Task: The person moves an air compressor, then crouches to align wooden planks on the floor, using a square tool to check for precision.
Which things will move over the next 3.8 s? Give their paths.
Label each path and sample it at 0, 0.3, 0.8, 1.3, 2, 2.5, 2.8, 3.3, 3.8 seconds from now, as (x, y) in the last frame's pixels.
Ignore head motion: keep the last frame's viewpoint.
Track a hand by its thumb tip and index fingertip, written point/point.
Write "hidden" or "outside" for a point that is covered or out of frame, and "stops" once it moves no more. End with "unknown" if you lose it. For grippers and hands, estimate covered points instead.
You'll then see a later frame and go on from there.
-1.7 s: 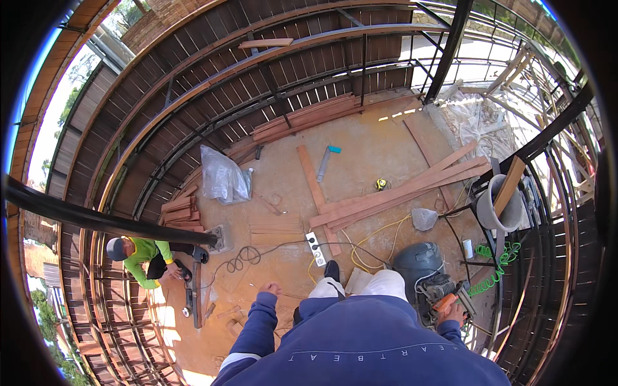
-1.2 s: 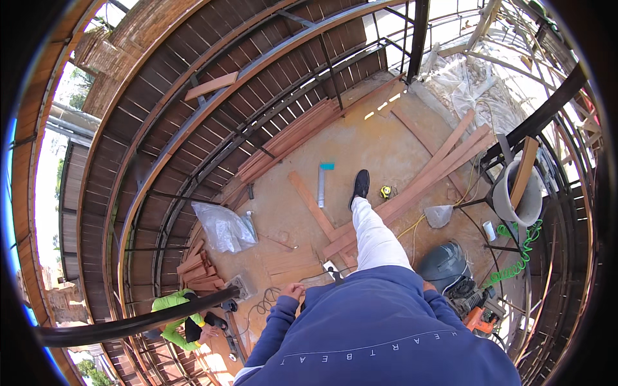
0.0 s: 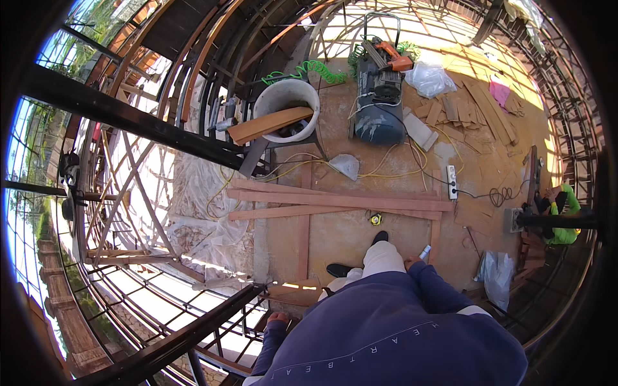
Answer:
left hand: (285, 313)/(286, 313) (293, 263)/(292, 262) (304, 217)/(303, 217) (312, 218)/(313, 221) (337, 182)/(337, 188) (362, 205)/(360, 212) (375, 222)/(372, 227) (356, 233)/(357, 238) (287, 260)/(288, 261)
right hand: (405, 262)/(407, 262) (413, 287)/(414, 287) (413, 265)/(415, 267) (436, 127)/(437, 129) (374, 44)/(374, 48) (379, 56)/(375, 57) (386, 61)/(386, 61) (405, 45)/(402, 44) (435, 249)/(435, 252)

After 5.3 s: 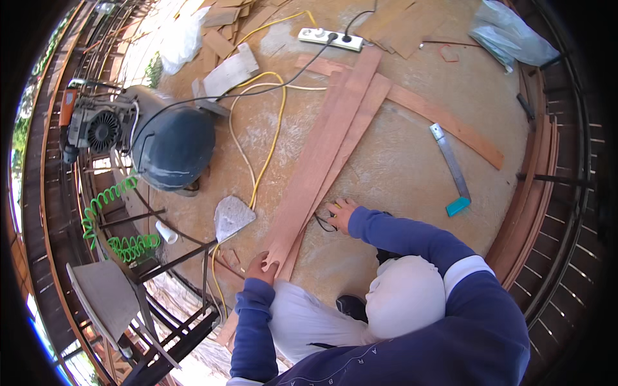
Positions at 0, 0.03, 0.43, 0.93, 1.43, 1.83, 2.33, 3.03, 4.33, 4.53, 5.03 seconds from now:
yellow tape measure: (334, 213) (338, 213) (435, 212) (435, 211) hidden hidden hidden hidden hidden hidden hidden
bundle of long reddish planks: (311, 179) (311, 179) (306, 179) (302, 206) (303, 213) (308, 220) (298, 244) (302, 242) (321, 244) (335, 238) (343, 244)
left hand: (279, 263)/(269, 252) (275, 262)/(265, 251) (278, 246)/(263, 233) (293, 239)/(276, 223) (298, 238)/(276, 226) (302, 237)/(280, 227) (303, 236)/(281, 224) (276, 294)/(263, 284) (302, 307)/(283, 298) (311, 310)/(294, 299) (311, 311)/(298, 301)
right hand: (345, 229)/(333, 219) (346, 229)/(335, 220) (431, 221)/(433, 206) (433, 217)/(437, 204) (391, 199)/(387, 182) (324, 202)/(289, 185) (321, 199)/(300, 185) (323, 205)/(303, 189) (332, 210)/(307, 204) (341, 216)/(322, 211) (351, 228)/(335, 223)

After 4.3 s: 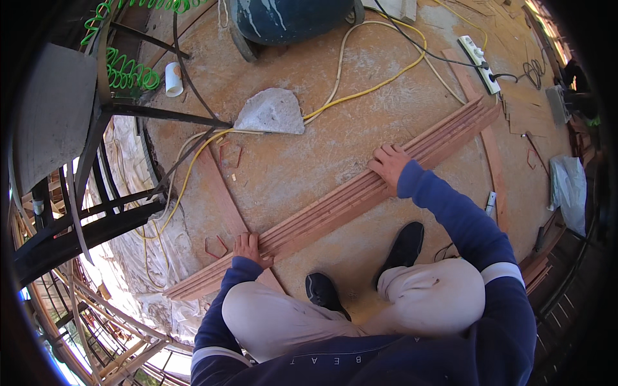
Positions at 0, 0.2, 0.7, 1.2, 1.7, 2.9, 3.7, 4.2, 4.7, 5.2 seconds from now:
bundle of long reddish planks: (333, 207) (353, 210) (358, 220) (393, 203) (396, 181) hidden hidden hidden hidden hidden
left hand: (269, 257)/(257, 235) (276, 265)/(268, 244) (273, 266)/(268, 248) (306, 250)/(299, 229) (300, 248)/(287, 225) unknown
right hand: (388, 189)/(372, 164) (388, 200)/(377, 182) (387, 217)/(378, 202) (385, 216)/(378, 195) (422, 298)/(432, 288) unknown

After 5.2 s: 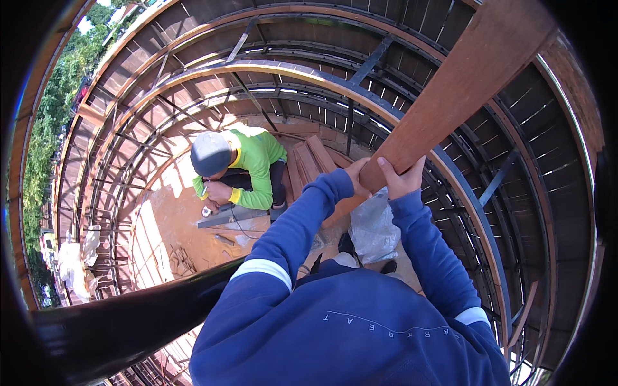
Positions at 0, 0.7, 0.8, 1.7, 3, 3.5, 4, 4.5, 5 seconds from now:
bundle of long reddish planks: (406, 145) (412, 110) (409, 105) (425, 201) stops
short wooden board: hidden (522, 317) (522, 317) (522, 317) (522, 317) (522, 317) (522, 317) (524, 319) (566, 300)
left hand: (370, 198)/(374, 162) (389, 154)/(373, 128) (381, 151)/(366, 130) (409, 261)/(411, 251) (448, 366)/(450, 361) (431, 352)/(428, 348) (377, 374)/(376, 372) (435, 363)/(434, 361) (411, 377)/(408, 376)
right hand: (382, 161)/(407, 146) (412, 265)/(418, 259) (411, 319)/(412, 323) (391, 370)/(389, 369) outside outside (512, 350)/(512, 346) (515, 319)/(513, 311) (549, 302)/(552, 299)

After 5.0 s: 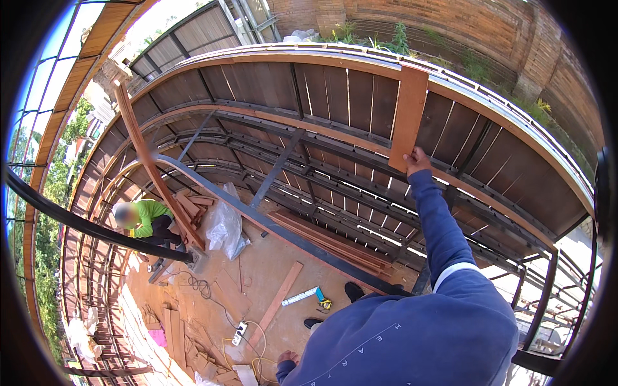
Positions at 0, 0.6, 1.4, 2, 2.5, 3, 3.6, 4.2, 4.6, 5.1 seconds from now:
short wooden board: (408, 118) (414, 121) (418, 118) (420, 118) (421, 120) (425, 121) (417, 130) stops
left hand: (298, 351)/(299, 351) (299, 358)/(300, 358) (306, 356)/(307, 355) (310, 358)/(311, 356) (309, 357)/(310, 355) (308, 354)/(310, 353) (324, 356)/(322, 356) outside/(374, 385) outside outside
right hand: (403, 155)/(405, 148) (409, 156)/(414, 153) (412, 154)/(414, 151) (415, 153)/(417, 151) (418, 153)/(420, 152) (419, 152)/(424, 146) (329, 311)/(320, 304) (308, 334)/(302, 326) (370, 301)/(372, 296) (358, 304)/(361, 303)

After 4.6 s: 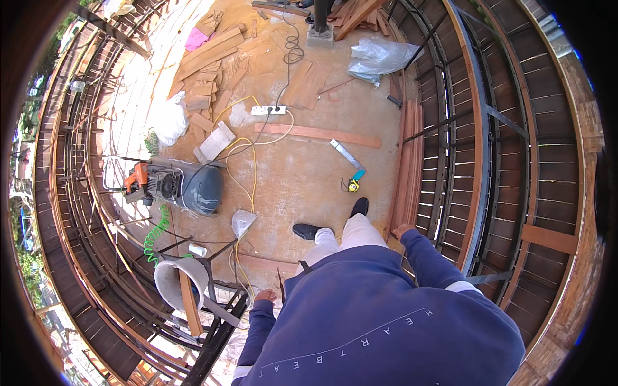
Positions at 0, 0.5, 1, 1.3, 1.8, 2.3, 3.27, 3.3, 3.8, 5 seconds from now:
single reddish wooden plank: (415, 169) (415, 169) (415, 169) (415, 169) (415, 169) (415, 169) (421, 165) (421, 165) (422, 164) (337, 167)
left hand: (277, 289)/(276, 288) (282, 239)/(281, 240) (277, 216)/(273, 218) (285, 226)/(281, 220) (308, 242)/(306, 230) (312, 237)/(310, 228) (332, 236)/(329, 231) (332, 237)/(329, 232) (328, 242)/(323, 241) (357, 220)/(353, 219)
right hand: (396, 233)/(399, 233) (394, 224)/(395, 226) (390, 254)/(389, 258) (367, 242)/(370, 243) (346, 189)/(358, 182) (376, 192)/(387, 186) (415, 195)/(425, 191) (415, 195)/(426, 192) (416, 185)/(422, 184) (345, 192)/(339, 194)

